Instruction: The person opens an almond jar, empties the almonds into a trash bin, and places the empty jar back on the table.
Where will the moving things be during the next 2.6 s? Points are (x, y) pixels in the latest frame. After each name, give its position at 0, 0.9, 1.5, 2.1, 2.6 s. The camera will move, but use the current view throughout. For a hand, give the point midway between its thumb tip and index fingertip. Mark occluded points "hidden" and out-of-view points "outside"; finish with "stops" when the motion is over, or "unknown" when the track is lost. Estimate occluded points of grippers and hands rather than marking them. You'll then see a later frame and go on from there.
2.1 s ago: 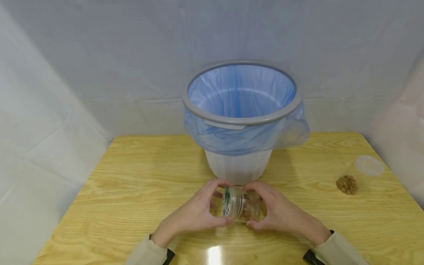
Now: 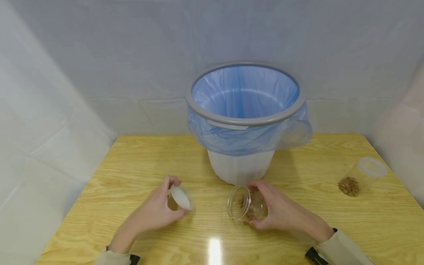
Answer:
clear plastic almond jar: (248, 204) (250, 205) (253, 205) (264, 199) (278, 194)
round jar lid with white liner: (182, 198) (174, 207) stops
left hand: (181, 195) (172, 208) (173, 186) (179, 144) (198, 125)
right hand: (242, 201) (244, 202) (246, 202) (257, 196) (273, 192)

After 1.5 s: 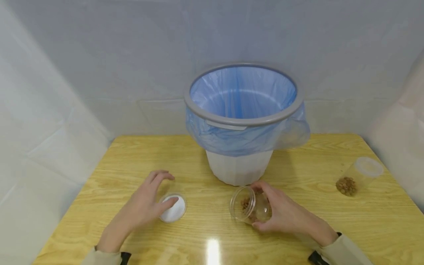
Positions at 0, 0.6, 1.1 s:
clear plastic almond jar: (251, 205) (262, 200) (276, 194)
left hand: (172, 187) (178, 144) (196, 125)
right hand: (244, 202) (256, 196) (272, 192)

